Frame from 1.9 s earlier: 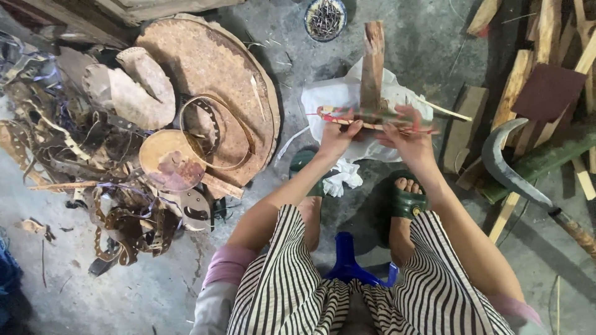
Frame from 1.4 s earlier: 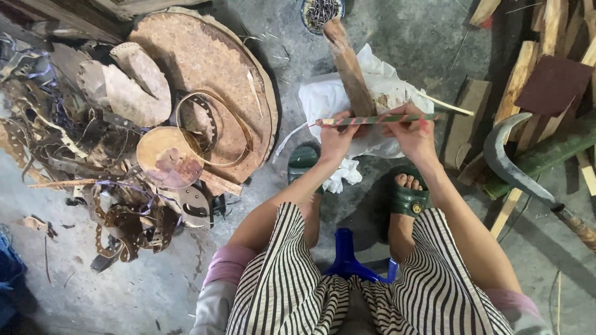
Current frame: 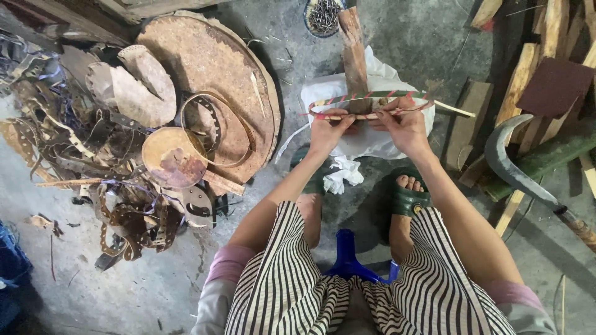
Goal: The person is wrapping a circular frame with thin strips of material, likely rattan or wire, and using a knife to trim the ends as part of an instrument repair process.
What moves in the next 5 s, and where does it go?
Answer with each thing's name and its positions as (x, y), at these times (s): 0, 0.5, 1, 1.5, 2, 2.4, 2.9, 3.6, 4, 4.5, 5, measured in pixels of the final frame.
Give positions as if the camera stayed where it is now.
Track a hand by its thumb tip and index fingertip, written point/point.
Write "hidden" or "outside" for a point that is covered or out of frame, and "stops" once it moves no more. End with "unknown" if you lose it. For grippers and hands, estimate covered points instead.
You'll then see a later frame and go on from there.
bamboo hoop wrapped with red string: (371, 105) (371, 106) (370, 108) (372, 119) (372, 117) (372, 115) (371, 112) (406, 88) (431, 99) (396, 105) (378, 113)
short flat wooden stick: (354, 63) (354, 62) (353, 63) (354, 62) (354, 62) (353, 62) (355, 62) (369, 72) (322, 51) (253, 74) (253, 74)
left hand: (354, 118)/(348, 114) (355, 116)/(350, 114) (357, 119)/(348, 124) (356, 116)/(349, 119) (356, 117)/(349, 118) (355, 118)/(350, 118) (358, 115)/(346, 120) (353, 81)/(360, 93) (313, 98)/(307, 89) (319, 102)/(342, 90) (305, 101)/(320, 103)
right hand: (378, 111)/(381, 107) (377, 110)/(380, 107) (377, 110)/(378, 107) (374, 112)/(374, 108) (371, 113)/(374, 109) (372, 111)/(375, 109) (371, 112)/(373, 110) (412, 101)/(401, 110) (427, 124)/(417, 130) (386, 145)/(383, 156) (470, 113)/(429, 107)

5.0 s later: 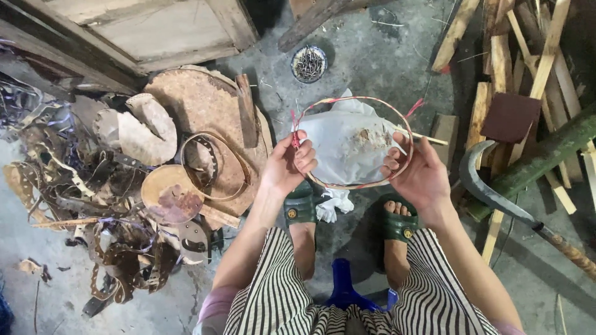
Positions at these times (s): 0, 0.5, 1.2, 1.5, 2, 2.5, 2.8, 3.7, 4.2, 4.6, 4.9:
bamboo hoop wrapped with red string: (353, 142) (357, 147) (374, 159) (362, 173) (347, 178) (349, 181) (350, 173) (339, 148) (333, 151) (335, 150) (339, 151)
left hand: (291, 135)/(304, 136) (291, 132)/(299, 142) (291, 126)/(318, 122) (316, 131)/(320, 154) (305, 144)/(293, 162) (304, 146)/(293, 164) (307, 143)/(297, 162) (287, 136)/(284, 158) (279, 134)/(276, 156) (281, 135)/(277, 156) (284, 138)/(280, 157)
right hand: (430, 139)/(396, 136) (419, 165)/(408, 161) (439, 157)/(424, 155) (428, 162)/(405, 159) (405, 164)/(387, 162) (404, 160)/(384, 157) (409, 148)/(387, 136) (400, 148)/(371, 160) (388, 160)/(377, 171) (391, 156)/(383, 170) (393, 157)/(386, 169)

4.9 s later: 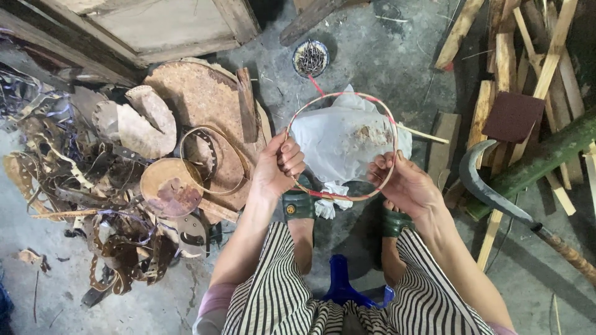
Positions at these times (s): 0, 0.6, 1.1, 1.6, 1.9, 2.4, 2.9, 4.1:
bamboo hoop wrapped with red string: (341, 145) (348, 136) (356, 130) (378, 124) (363, 126) (330, 135) (346, 138) (370, 139)
left hand: (286, 131)/(281, 151) (295, 124)/(296, 134) (300, 122)/(320, 124) (334, 164)/(342, 143) (338, 168)/(328, 154) (342, 176)/(326, 159) (344, 177)/(339, 156) (350, 161)/(350, 157)
right hand: (396, 152)/(388, 165) (403, 144)/(394, 150) (407, 139)/(398, 143) (425, 135)/(420, 139) (412, 140)/(403, 144) (373, 163)/(378, 135) (341, 184)/(336, 201) (348, 169)/(346, 184)

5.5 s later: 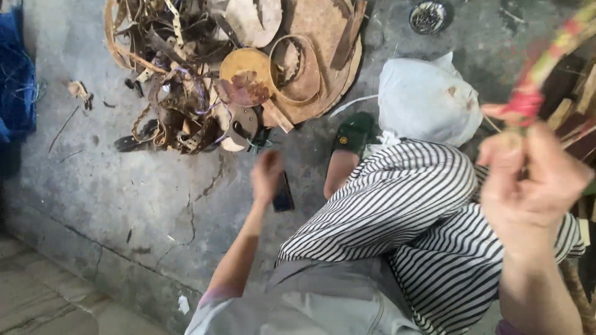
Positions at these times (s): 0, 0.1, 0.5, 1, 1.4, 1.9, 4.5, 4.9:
bamboo hoop wrapped with red string: (563, 56) (557, 71) (562, 69) (573, 81) (559, 93) hidden hidden outside
left hand: (280, 164)/(279, 154) (256, 194)/(250, 185) (295, 226)/(283, 205) (289, 223)/(280, 205) (292, 194)/(264, 191) (285, 191)/(262, 182) (482, 197)/(504, 170) (531, 99)/(549, 84)
right hand: (508, 137)/(485, 126) (518, 137)/(496, 128) (524, 129)/(499, 106) (542, 132)/(510, 111) (535, 130)/(509, 120) (522, 133)/(500, 111) (582, 151)/(543, 155) (542, 127)/(503, 137)

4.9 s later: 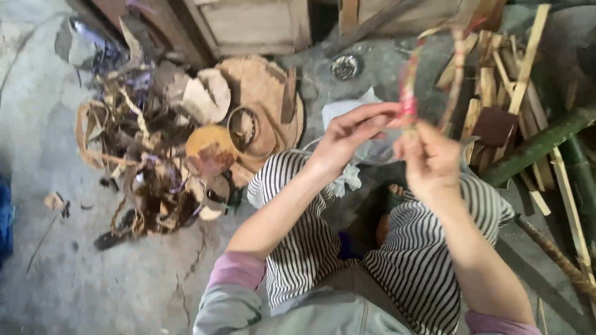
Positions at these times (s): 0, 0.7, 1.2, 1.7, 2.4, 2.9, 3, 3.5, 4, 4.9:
bamboo hoop wrapped with red string: (433, 84) (402, 79) (397, 79) (395, 77) (401, 73) (407, 73) (404, 68) (402, 72) (413, 69) (407, 36)
left hand: (388, 115)/(399, 103) (369, 111)/(378, 102) (372, 118)/(374, 111) (369, 109)/(375, 103) (368, 98)/(371, 93) (371, 104)/(373, 100) (367, 101)/(374, 98) (371, 111)/(373, 105) (351, 93)/(363, 86) (338, 91)/(339, 92)
right hand: (410, 131)/(393, 145) (387, 117)/(392, 102) (382, 118)/(386, 105) (378, 115)/(384, 107) (375, 116)/(380, 96) (373, 116)/(375, 99) (372, 119)/(375, 105) (381, 116)/(387, 104) (376, 118)/(381, 113) (379, 117)/(376, 109)

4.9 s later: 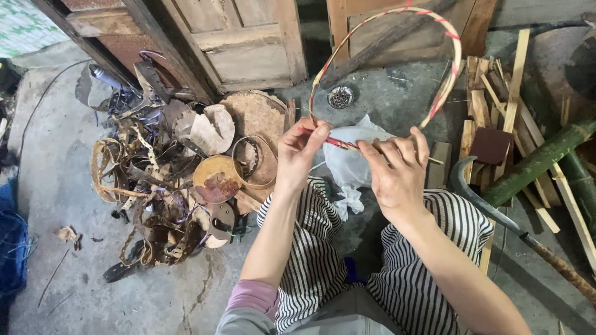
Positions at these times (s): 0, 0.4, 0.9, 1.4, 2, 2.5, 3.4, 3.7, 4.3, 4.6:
bamboo hoop wrapped with red string: (385, 78) (383, 60) (390, 58) (395, 90) (372, 109) (365, 112) (356, 126) (353, 129) (351, 130) (354, 145)
left hand: (326, 128)/(328, 129) (318, 125)/(326, 128) (340, 131)/(349, 132) (339, 140)/(342, 132) (326, 65)/(345, 72) (350, 71)/(329, 98) (342, 78)/(325, 105) (331, 81)/(312, 109) (346, 107)/(352, 76) (343, 105)/(360, 90)
right hand: (366, 150)/(362, 143) (364, 160)/(360, 153) (366, 153)/(374, 125) (444, 128)/(455, 101) (436, 56)/(419, 51) (401, 72)/(402, 131) (383, 94)/(387, 72) (384, 101)/(372, 85) (380, 96)/(371, 84) (376, 116)/(368, 98)

